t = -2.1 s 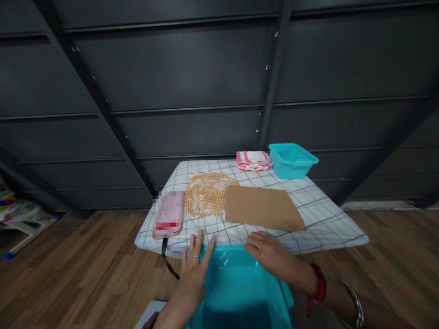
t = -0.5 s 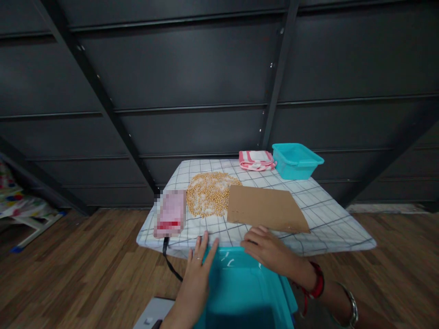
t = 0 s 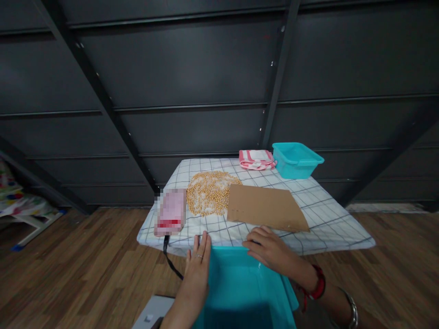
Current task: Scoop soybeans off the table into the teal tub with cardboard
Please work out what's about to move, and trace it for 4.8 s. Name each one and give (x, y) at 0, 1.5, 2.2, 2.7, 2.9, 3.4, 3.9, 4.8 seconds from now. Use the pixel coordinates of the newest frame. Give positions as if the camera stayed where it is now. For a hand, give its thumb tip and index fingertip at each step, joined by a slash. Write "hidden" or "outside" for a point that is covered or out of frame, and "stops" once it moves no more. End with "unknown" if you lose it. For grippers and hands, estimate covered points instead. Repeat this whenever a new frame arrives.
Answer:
brown cardboard sheet: (265, 207) (282, 184) (295, 217) (292, 221) (292, 226) (293, 230) (289, 228) (281, 223)
right hand: (247, 251)/(244, 247) (290, 188)/(276, 185) (321, 223)/(297, 217) (319, 223)/(296, 219) (324, 232)/(298, 225) (333, 237)/(303, 229) unknown

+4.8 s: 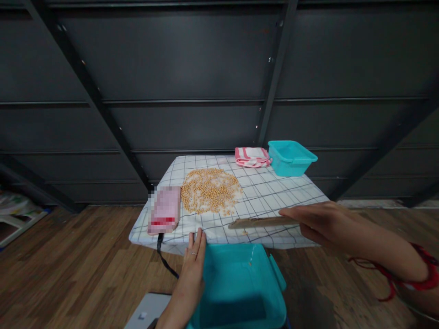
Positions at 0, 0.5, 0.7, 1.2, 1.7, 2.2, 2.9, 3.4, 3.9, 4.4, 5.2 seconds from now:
brown cardboard sheet: (278, 221) (279, 220) (276, 215) (270, 205) (277, 208) (277, 211) (277, 210) (279, 211) (277, 211) (272, 207) (265, 202)
right hand: (304, 220)/(280, 215) (309, 220)/(282, 217) (297, 209)/(277, 208) (287, 195)/(271, 195) (295, 201)/(277, 202) (298, 206)/(277, 205) (297, 203)/(280, 202) (300, 205)/(284, 206) (298, 208)/(279, 208) unknown

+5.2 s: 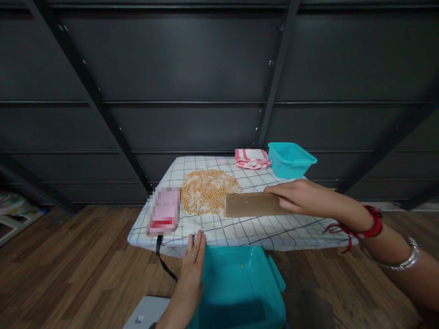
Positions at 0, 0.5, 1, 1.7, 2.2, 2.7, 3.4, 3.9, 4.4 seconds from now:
brown cardboard sheet: (266, 204) (258, 213) (243, 210) (252, 197) (268, 201) (270, 202) (270, 206) (270, 208) (271, 211)
right hand: (281, 198)/(268, 197) (273, 204)/(258, 203) (256, 200)/(244, 198) (260, 187)/(248, 184) (283, 197)/(267, 193) (285, 200)/(270, 195) (284, 202)/(268, 197) unknown

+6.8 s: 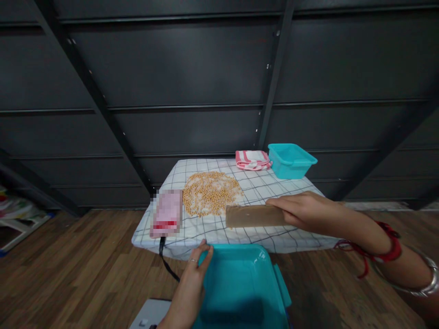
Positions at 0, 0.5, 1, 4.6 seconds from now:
brown cardboard sheet: hidden hidden (272, 229) (270, 220)
left hand: (189, 284)/(214, 250) (189, 283)/(215, 251) (189, 282)/(214, 251) (191, 274)/(214, 247)

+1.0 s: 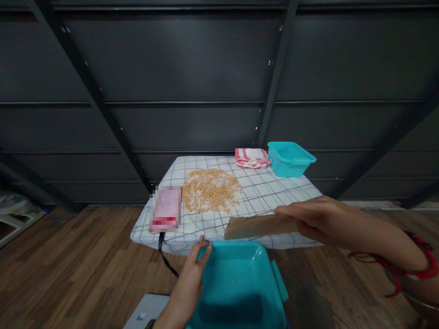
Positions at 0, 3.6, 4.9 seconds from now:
brown cardboard sheet: (272, 225) (270, 216) (263, 207)
right hand: (297, 218)/(279, 219) (292, 208)/(276, 208) (277, 205)/(261, 200)

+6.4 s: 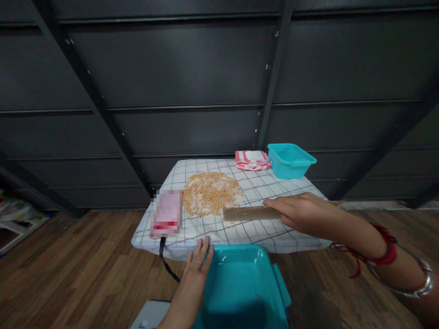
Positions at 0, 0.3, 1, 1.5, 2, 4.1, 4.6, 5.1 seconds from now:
brown cardboard sheet: (266, 213) (266, 216) (265, 222) (266, 224) (268, 230) hidden (278, 236) (266, 215)

